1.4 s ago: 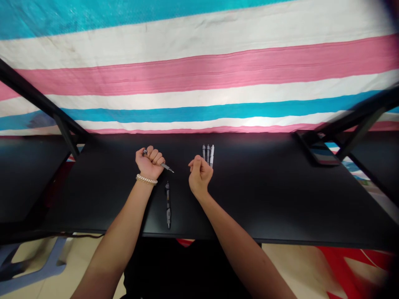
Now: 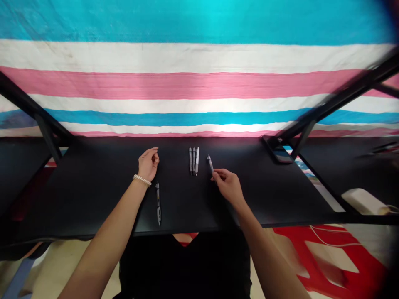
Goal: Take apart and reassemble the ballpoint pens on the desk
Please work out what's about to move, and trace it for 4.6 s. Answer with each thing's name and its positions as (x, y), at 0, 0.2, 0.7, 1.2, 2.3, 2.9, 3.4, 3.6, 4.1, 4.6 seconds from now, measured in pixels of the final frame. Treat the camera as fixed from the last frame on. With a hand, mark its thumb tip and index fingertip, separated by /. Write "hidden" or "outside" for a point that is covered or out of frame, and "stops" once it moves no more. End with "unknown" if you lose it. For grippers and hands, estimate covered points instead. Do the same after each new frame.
grey ballpoint pen: (211, 169) (208, 168) (206, 164) (203, 162) stops
grey ballpoint pen: (158, 203) (158, 203) (158, 203) (158, 203) (158, 203) (158, 203) (158, 203) (158, 203) (162, 203) (171, 166)
left hand: (157, 151)/(158, 149) (158, 151)/(158, 151) (159, 151)/(159, 150) (160, 151)/(160, 151) (161, 152)/(162, 151) (161, 152)/(162, 151) (162, 152)/(162, 152) (162, 153)/(162, 152) (161, 152)/(162, 151) (168, 152)/(170, 153)
right hand: (213, 172)/(211, 172) (210, 171)/(207, 173) (207, 168)/(206, 166) (202, 166)/(202, 164) (202, 163)/(199, 163) (202, 163)/(199, 164) (200, 175)/(200, 172) (175, 201)/(173, 194) (167, 211)/(165, 212) (175, 175)/(170, 176)

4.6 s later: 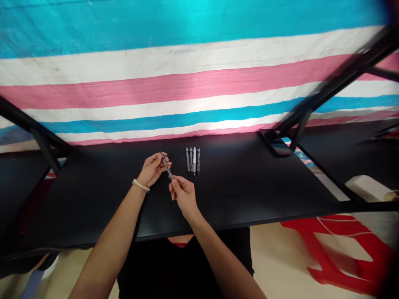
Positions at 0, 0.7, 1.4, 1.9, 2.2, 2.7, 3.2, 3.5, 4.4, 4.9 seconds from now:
grey ballpoint pen: (168, 169) (164, 164) (164, 164) (163, 164) (163, 165) (167, 166) (166, 166) (167, 166) (208, 162) (206, 164)
left hand: (163, 155)/(166, 155) (154, 150)/(156, 152) (151, 149)/(153, 151) (146, 150)/(149, 150) (147, 151)/(149, 151) (157, 150)/(159, 151) (156, 150)/(157, 151) (157, 151)/(158, 151) (163, 153)/(165, 154) (167, 156)/(166, 158)
right hand: (172, 177)/(167, 179) (166, 173)/(164, 166) (172, 171)/(168, 167) (175, 173)/(172, 170) (174, 173)/(170, 172) (173, 174)/(170, 171) (173, 171)/(171, 173) (172, 172)/(170, 174) (211, 172)/(206, 173) (209, 171)/(213, 170)

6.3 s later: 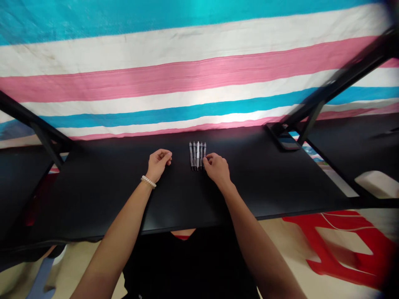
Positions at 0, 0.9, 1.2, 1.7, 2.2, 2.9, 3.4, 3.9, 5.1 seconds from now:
grey ballpoint pen: (201, 156) (201, 156) (201, 156) (203, 156) (202, 156) (187, 186) (180, 192) (179, 192) (185, 193)
grey ballpoint pen: (204, 155) (205, 156) (204, 156) (207, 155) (206, 156) (191, 185) (184, 191) (183, 191) (189, 192)
grey ballpoint pen: (191, 156) (191, 156) (191, 156) (191, 156) (191, 158) (175, 187) (168, 194) stops
grey ballpoint pen: (195, 156) (195, 156) (195, 156) (195, 156) (195, 158) (179, 186) (172, 193) stops
white ballpoint pen: (198, 155) (198, 155) (198, 155) (199, 156) (198, 156) (183, 186) (176, 192) stops
left hand: (172, 153)/(171, 155) (173, 153)/(172, 155) (173, 154)/(172, 155) (175, 157)/(173, 158) (175, 157)/(173, 158) (169, 152)/(167, 154) (159, 152)/(158, 154) (160, 152)/(158, 154) (163, 153)/(162, 155)
right hand: (205, 159)/(204, 159) (207, 159)/(204, 160) (211, 163)/(209, 160) (200, 165)/(194, 154) (192, 169)/(186, 153) (174, 210)/(168, 184) (168, 220)/(161, 192) (174, 214)/(169, 187) (193, 203)/(189, 190)

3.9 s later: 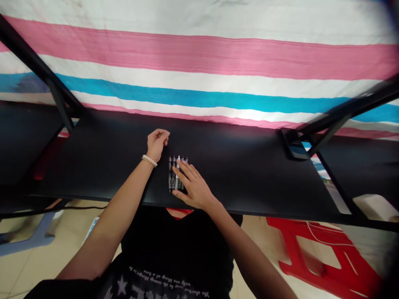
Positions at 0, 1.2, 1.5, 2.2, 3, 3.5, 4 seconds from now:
grey ballpoint pen: (186, 174) (191, 176) (195, 181) (195, 176) (203, 168) (180, 138) (179, 136)
left hand: (170, 133)/(168, 135) (173, 135)/(172, 136) (174, 135)/(172, 137) (175, 135)/(172, 137) (181, 137)/(181, 135) (171, 128)/(171, 130) (171, 127)/(170, 129)
right hand: (174, 192)/(173, 167) (193, 186)/(192, 174) (198, 183)/(196, 176) (195, 173)/(191, 171) (202, 170)/(203, 166) (188, 141)/(186, 149) (189, 140)/(186, 138)

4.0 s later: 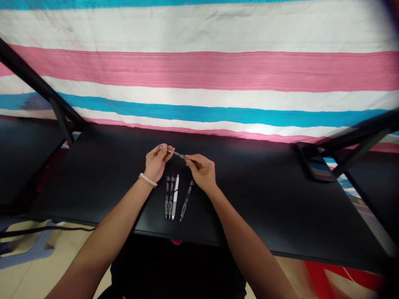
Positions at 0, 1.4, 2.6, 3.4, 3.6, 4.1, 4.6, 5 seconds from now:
grey ballpoint pen: (176, 154) (178, 152) (179, 156) (151, 158) (151, 158) (180, 152) (212, 149) (212, 149)
left hand: (167, 145)/(167, 146) (162, 141)/(163, 143) (168, 145)/(168, 146) (135, 143)/(138, 154) (134, 143)/(138, 155) (150, 138)/(175, 142) (153, 142)/(158, 146) (156, 144)/(155, 151)
right hand: (187, 159)/(184, 156) (191, 158)/(188, 154) (186, 162)/(185, 161) (193, 157)/(192, 166) (196, 156)/(194, 165) (186, 165)/(181, 162) (211, 154)/(210, 149) (208, 157)/(211, 151)

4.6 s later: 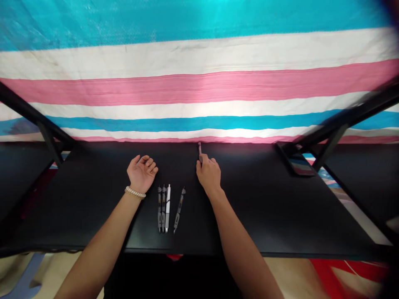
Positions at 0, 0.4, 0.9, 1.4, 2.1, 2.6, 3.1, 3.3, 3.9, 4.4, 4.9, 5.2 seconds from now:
grey ballpoint pen: (179, 210) (179, 210) (181, 215) (167, 175) (167, 163) (165, 162) (165, 162) (166, 159) (164, 159) (163, 161) (166, 161) (168, 161)
left hand: (141, 155)/(146, 159) (144, 157)/(143, 164) (145, 158)/(143, 167) (161, 154)/(162, 159) (158, 155)/(160, 154) (156, 153)/(158, 155) (157, 153)/(158, 155) (147, 149)/(149, 153) (147, 149)/(149, 152) (152, 151)/(154, 153) (154, 152)/(156, 152) (156, 154)/(156, 150)
right hand: (199, 161)/(198, 157) (196, 165)/(199, 159) (179, 217)/(180, 223) (169, 182)/(171, 182) (176, 165)/(172, 171) (174, 168)/(171, 165) (175, 165)/(173, 165) (181, 164)/(179, 162) (178, 165)/(176, 164) (175, 167)/(174, 165) (178, 165)/(177, 164) (181, 164)/(179, 163)

